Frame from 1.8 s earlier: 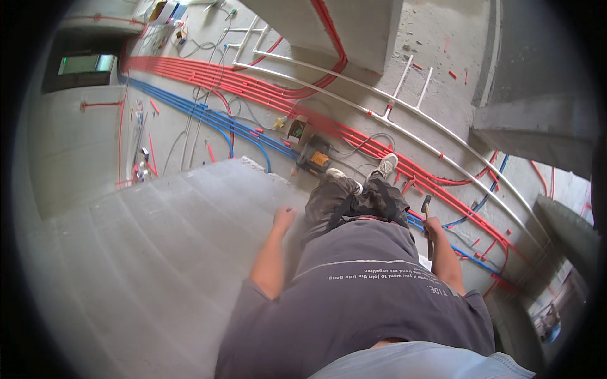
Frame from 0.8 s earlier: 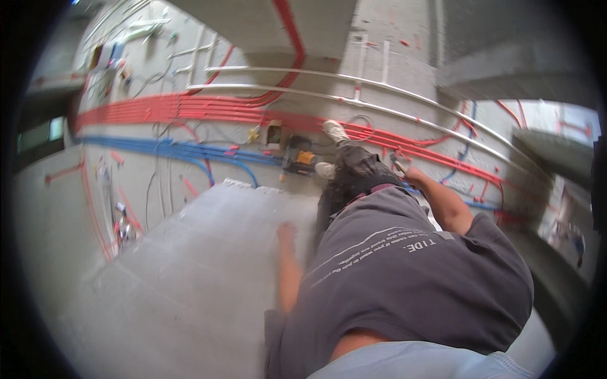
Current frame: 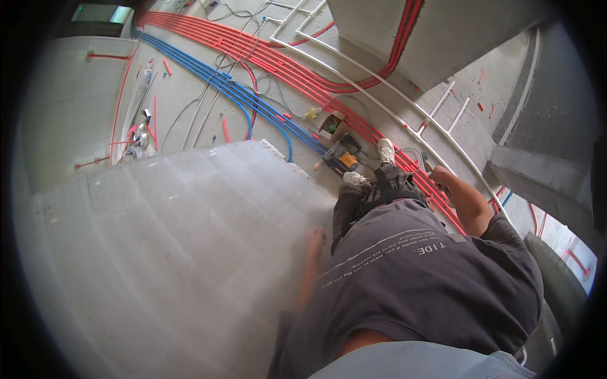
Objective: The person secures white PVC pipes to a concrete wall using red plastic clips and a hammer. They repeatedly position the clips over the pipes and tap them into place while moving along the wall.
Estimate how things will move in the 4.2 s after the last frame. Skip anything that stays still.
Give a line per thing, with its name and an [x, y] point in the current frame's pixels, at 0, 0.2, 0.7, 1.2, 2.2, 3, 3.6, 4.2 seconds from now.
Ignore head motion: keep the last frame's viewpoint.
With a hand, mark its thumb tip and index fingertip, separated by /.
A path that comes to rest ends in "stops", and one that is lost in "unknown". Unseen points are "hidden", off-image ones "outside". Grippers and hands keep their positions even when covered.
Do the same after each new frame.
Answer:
wooden-handled hammer: [430, 168] [422, 177] [377, 114] [331, 65] [251, 96] [262, 72] [278, 67] [275, 63]
left hand: [321, 227]/[323, 228] [318, 221]/[321, 223] [290, 181]/[293, 184] [235, 132]/[238, 135] [185, 38]/[186, 39] [216, 55]/[217, 56] [273, 39]/[272, 39] [279, 38]/[278, 37]
right hand: [428, 176]/[433, 182] [423, 186]/[427, 190] [401, 174]/[404, 178] [330, 73]/[338, 76] [239, 101]/[241, 107] [254, 77]/[261, 80] [279, 72]/[282, 71] [274, 66]/[278, 62]

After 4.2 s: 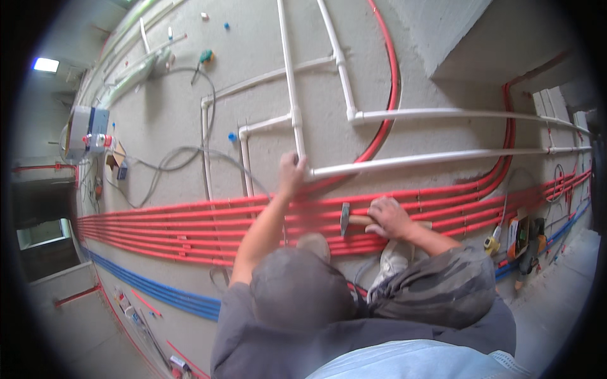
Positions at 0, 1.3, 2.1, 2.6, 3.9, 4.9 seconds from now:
left hand: [306, 157]/[301, 157] [308, 160]/[300, 156] [313, 150]/[302, 140] [308, 149]/[295, 140] [301, 149]/[293, 140] [265, 152]/[264, 151]
right hand: [371, 230]/[373, 214] [398, 119]/[396, 109] [403, 121]/[402, 109] [398, 118]/[395, 110] [393, 132]/[400, 114] [477, 281]/[481, 275]

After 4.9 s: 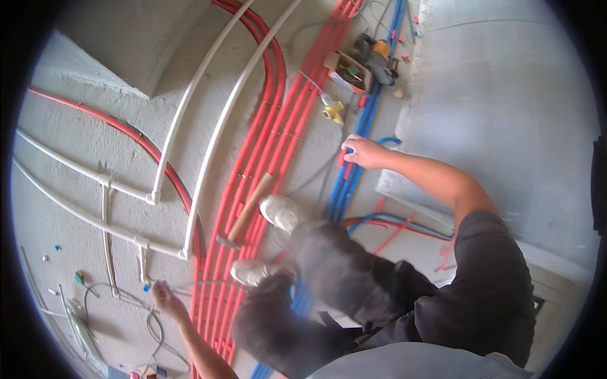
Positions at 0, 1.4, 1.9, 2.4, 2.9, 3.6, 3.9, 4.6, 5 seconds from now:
gray and orange hammer drill: [377, 59] [416, 70] [384, 123] [210, 370] [188, 324] [185, 305] [186, 304] [185, 302] [180, 303]
left hand: [163, 284]/[162, 282] [327, 370]/[329, 370] [292, 353]/[290, 349] [171, 350]/[176, 332] [165, 308]/[173, 295] [166, 288]/[179, 277] [167, 287]/[179, 276] [166, 287]/[177, 276] [161, 288]/[174, 277]
right hand: [347, 156]/[346, 147] [443, 75]/[435, 74] [481, 152]/[459, 134] outside [204, 365]/[199, 350] [185, 341]/[185, 330] [187, 339]/[185, 328] [189, 337]/[186, 325] [184, 338]/[180, 322]

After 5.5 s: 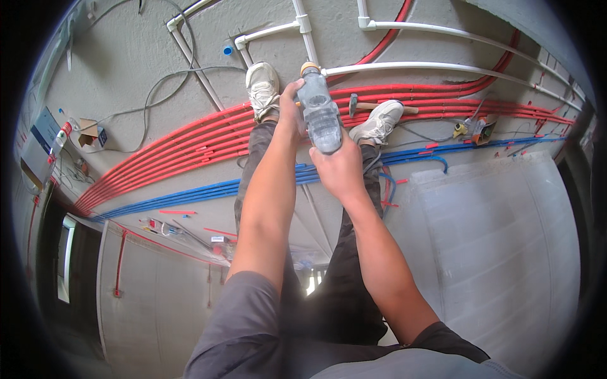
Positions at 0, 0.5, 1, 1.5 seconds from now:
gray and orange hammer drill: [320, 110] [318, 103] [310, 100] [306, 97]
left hand: [300, 79]/[317, 82] [300, 75]/[315, 75] [295, 71]/[311, 74] [287, 71]/[300, 75]
right hand: [315, 148]/[323, 133] [311, 137]/[318, 125] [304, 131]/[313, 119] [306, 126]/[311, 121]

